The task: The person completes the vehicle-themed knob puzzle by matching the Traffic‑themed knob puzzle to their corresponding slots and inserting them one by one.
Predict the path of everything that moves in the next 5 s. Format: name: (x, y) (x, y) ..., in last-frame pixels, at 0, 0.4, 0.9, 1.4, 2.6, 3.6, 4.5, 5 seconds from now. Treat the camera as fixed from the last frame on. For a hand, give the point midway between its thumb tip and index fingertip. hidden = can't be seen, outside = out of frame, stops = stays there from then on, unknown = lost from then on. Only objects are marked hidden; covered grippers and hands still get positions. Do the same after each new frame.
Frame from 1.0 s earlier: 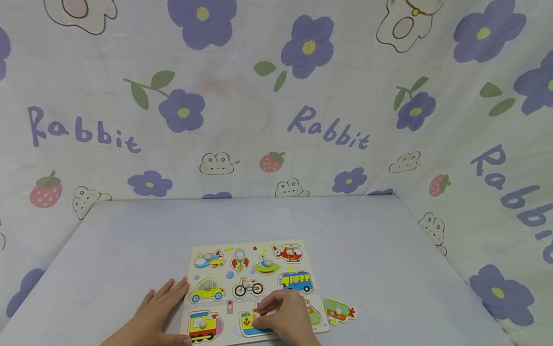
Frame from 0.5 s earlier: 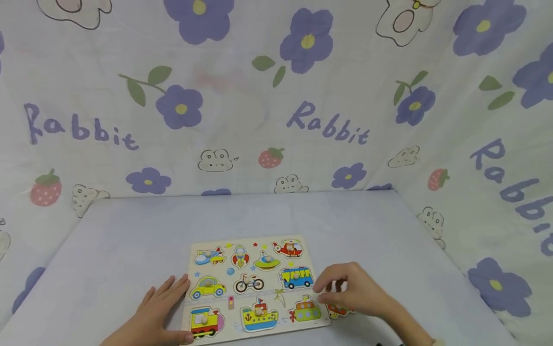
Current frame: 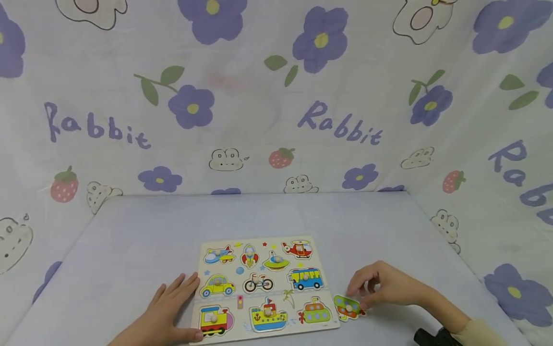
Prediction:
green submarine puzzle piece: (349, 308) (347, 309) (348, 309) (355, 309) (330, 305) (315, 313) stops
right hand: (352, 289) (346, 297) (347, 298) (351, 296) (328, 286) (314, 294) stops

